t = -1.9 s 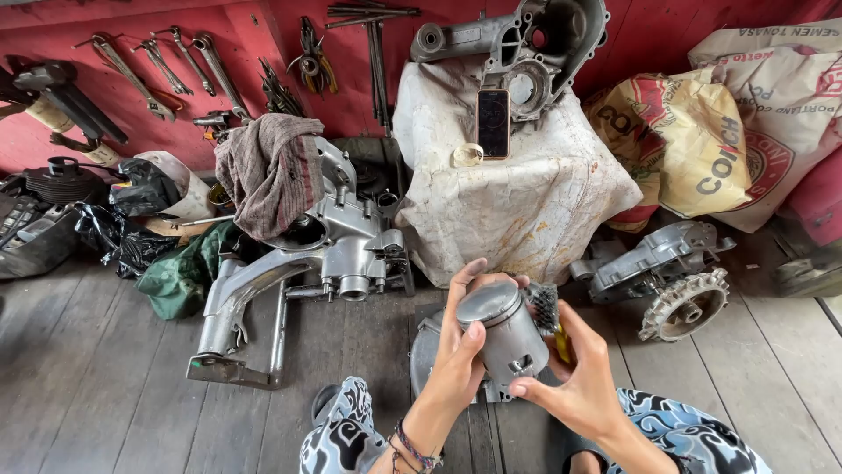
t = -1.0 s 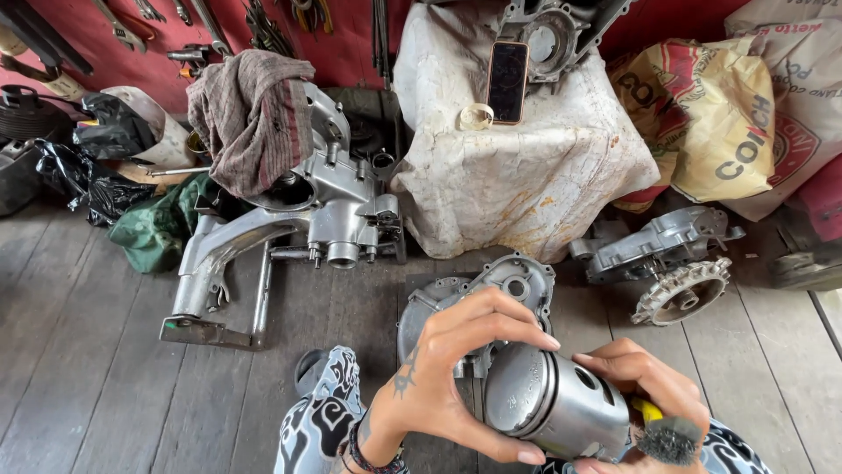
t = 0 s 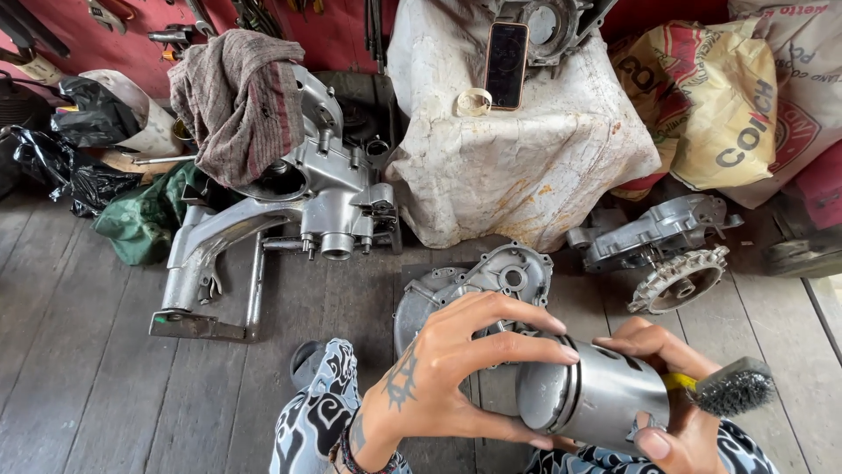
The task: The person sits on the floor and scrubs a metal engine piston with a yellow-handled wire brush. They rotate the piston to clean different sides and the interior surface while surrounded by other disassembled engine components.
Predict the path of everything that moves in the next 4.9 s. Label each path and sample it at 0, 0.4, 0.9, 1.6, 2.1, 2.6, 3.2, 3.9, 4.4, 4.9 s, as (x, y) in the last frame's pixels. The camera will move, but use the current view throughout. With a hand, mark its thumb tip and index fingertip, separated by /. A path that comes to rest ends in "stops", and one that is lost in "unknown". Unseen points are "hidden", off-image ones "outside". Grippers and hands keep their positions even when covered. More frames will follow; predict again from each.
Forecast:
metal engine piston: (592, 394) (591, 410) (589, 411) (587, 418) (588, 414) (585, 416) (596, 411) (594, 405) (593, 411) (605, 408)
yellow-handled wire brush: (697, 386) (701, 414) (700, 417) (699, 432) (698, 430) (696, 433) (702, 408) (701, 406) (700, 412) (719, 442)
left hand: (557, 443)/(569, 357) (555, 471)/(559, 350) (551, 470)/(553, 352) (555, 464)/(568, 371) (560, 466)/(565, 361) (559, 467)/(557, 361) (554, 465)/(572, 359) (553, 455)/(577, 345) (549, 425)/(569, 391) outside/(576, 342)
right hand: (648, 429)/(605, 355) (636, 461)/(603, 357) (638, 459)/(601, 365) (669, 417)/(604, 370) (653, 432)/(611, 366) (665, 410)/(604, 371) (647, 460)/(606, 355) (642, 455)/(603, 354) (636, 461)/(599, 362) (639, 465)/(627, 371)

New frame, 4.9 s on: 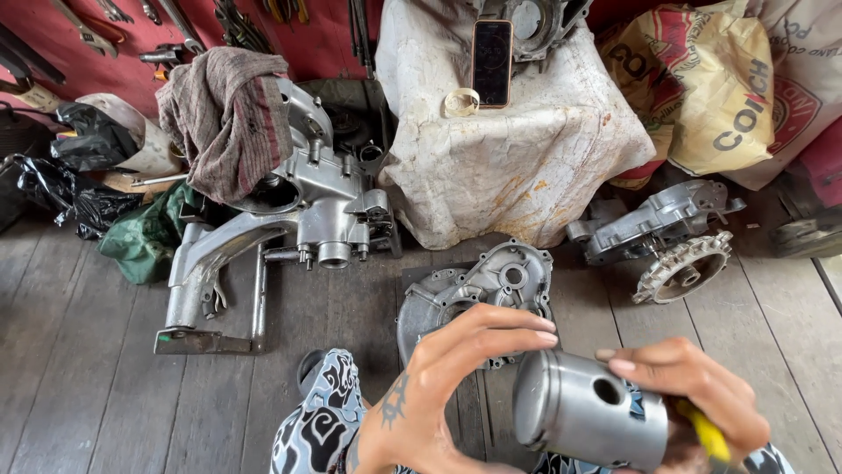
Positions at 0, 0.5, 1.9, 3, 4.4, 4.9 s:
yellow-handled wire brush: (710, 437) (697, 439) (716, 432) (717, 428) (725, 396) (746, 407)
left hand: outside/(554, 343) (556, 463)/(549, 346) (544, 471)/(556, 366) (563, 454)/(564, 380) (566, 451)/(562, 343) (557, 468)/(564, 355)
right hand: (630, 464)/(618, 367) (678, 469)/(616, 381) (691, 430)/(621, 369) (633, 471)/(619, 358) (571, 435)/(598, 401) (574, 446)/(578, 412)

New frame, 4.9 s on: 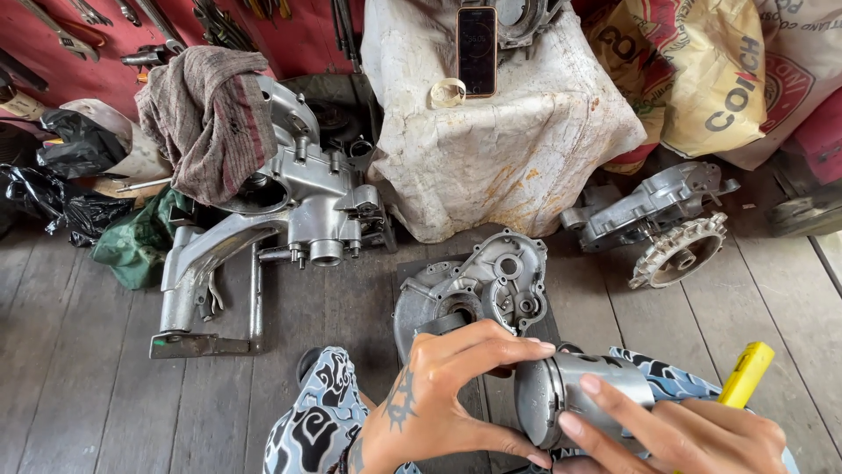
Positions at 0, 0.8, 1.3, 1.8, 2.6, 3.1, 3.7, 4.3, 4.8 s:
metal engine piston: (583, 398) (592, 406) (592, 419) (579, 417) (576, 388) (573, 369) (585, 392) (577, 408) (587, 415)
yellow-handled wire brush: (734, 395) (658, 429) (626, 377) (601, 380) (637, 433) (631, 405) (596, 363) (605, 404) (600, 402)
left hand: (545, 464)/(549, 349) (554, 437)/(565, 362) (554, 470)/(572, 394) (547, 454)/(558, 379) (555, 437)/(547, 338) (539, 388)/(534, 341) (570, 433)/(548, 339) (562, 465)/(556, 358) (559, 471)/(560, 365)
right hand: (565, 440)/(567, 406) (566, 454)/(583, 373) (574, 451)/(573, 358) (554, 453)/(549, 346) (560, 458)/(585, 367) (572, 411)/(544, 389) (542, 429)/(559, 324) (543, 439)/(571, 375) (542, 455)/(584, 370)

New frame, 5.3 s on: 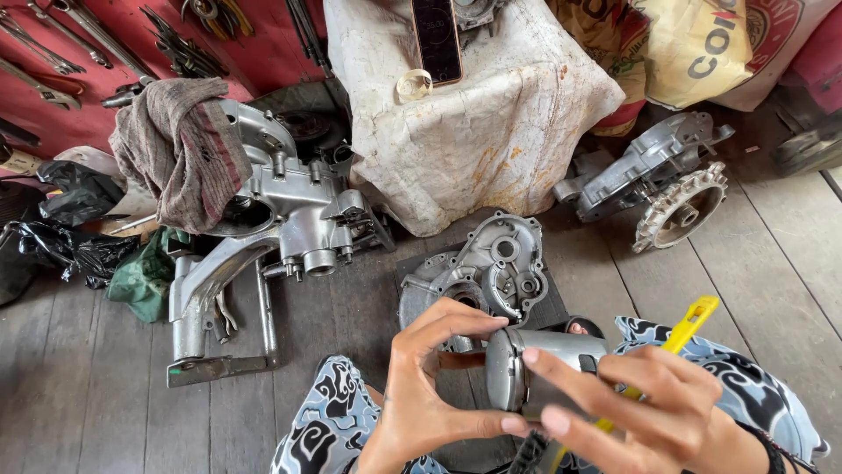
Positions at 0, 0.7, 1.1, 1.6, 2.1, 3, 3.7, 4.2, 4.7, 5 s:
metal engine piston: (546, 373) (573, 381) (567, 404) (569, 406) (563, 407) (561, 409) (572, 405) (571, 400) (544, 409) (548, 410)
yellow-handled wire brush: (631, 392) (612, 357) (605, 383) (623, 396) (621, 401) (622, 404) (633, 399) (634, 396) (616, 404) (611, 399)
left hand: (525, 420)/(508, 330) (553, 444)/(524, 328) (552, 466)/(532, 369) (550, 470)/(533, 358) (545, 468)/(520, 362) (542, 473)/(518, 357) outside/(506, 343) (540, 459)/(513, 357) outside/(525, 302) outside/(519, 338)
right hand: (545, 418)/(557, 409) (562, 421)/(598, 314) (571, 456)/(592, 332) (568, 454)/(606, 356) (571, 465)/(605, 362) outside/(611, 368) (578, 454)/(619, 359) (572, 446)/(625, 357) outside/(605, 358) (603, 470)/(590, 360)

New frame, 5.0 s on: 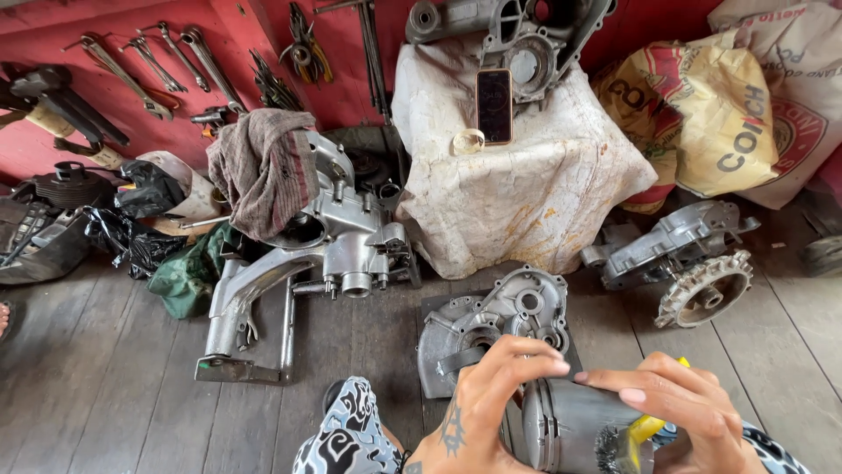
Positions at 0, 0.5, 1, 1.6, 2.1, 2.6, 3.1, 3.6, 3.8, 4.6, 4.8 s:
metal engine piston: (587, 428) (595, 428) (597, 429) (598, 433) (599, 434) (600, 432) (600, 434) (593, 430) (575, 409) (515, 325) (519, 322)
yellow-handled wire brush: (643, 428) (665, 435) (668, 436) (674, 446) (674, 451) (679, 448) (678, 450) (664, 438) (642, 407) (613, 332) (602, 341)
left hand: outside/(564, 363) outside/(567, 370) outside/(562, 375) outside/(566, 386) outside/(563, 388) outside/(567, 384) outside/(569, 381) outside/(558, 348) outside/(555, 332) (521, 353)/(499, 304) (519, 350)/(509, 306)
right hand: outside/(625, 392) outside/(647, 410) outside/(652, 407) (676, 473)/(654, 412) (672, 470)/(648, 417) outside/(654, 415) outside/(658, 418) outside/(649, 408) (565, 447)/(631, 377) (569, 355)/(603, 333) (539, 377)/(581, 348)

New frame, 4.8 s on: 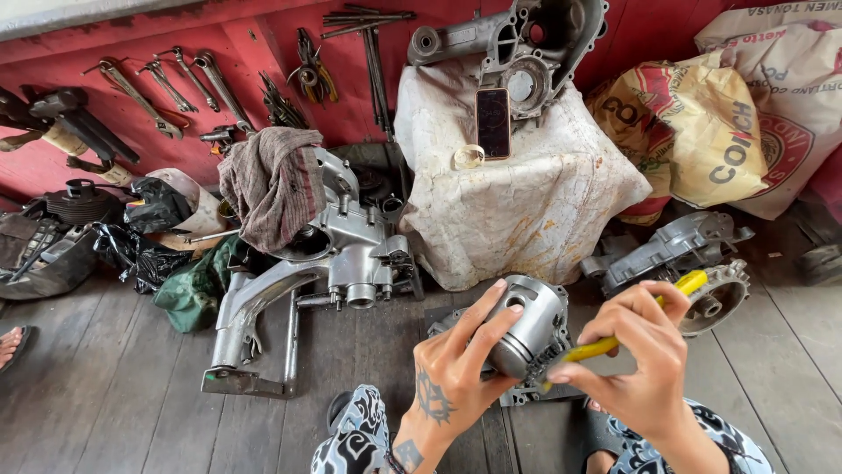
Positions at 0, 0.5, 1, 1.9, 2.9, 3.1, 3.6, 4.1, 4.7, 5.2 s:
metal engine piston: (525, 327) (524, 326) (506, 320) (516, 312) (484, 304) (480, 306) (477, 312) (460, 316) stops
yellow-handled wire brush: (605, 344) (613, 337) (618, 322) (563, 302) (547, 319) (538, 325) (572, 337) (557, 372) (566, 374) (551, 370)
left hand: (525, 354)/(515, 312) (544, 359)/(501, 302) (534, 348)/(482, 295) (500, 317)/(519, 299) (485, 314)/(470, 288) (486, 318)/(466, 285) (488, 318)/(474, 287) (465, 310)/(477, 292) (464, 311)/(476, 299) (464, 311)/(479, 292)
right hand: (546, 379)/(585, 351) (548, 365)/(588, 343) (594, 333)/(603, 323) (527, 340)/(533, 274) (516, 335)/(515, 290) (514, 344)/(509, 289) (531, 329)/(518, 306) (509, 381)/(489, 362) (514, 366)/(510, 342) (490, 388)/(515, 318)

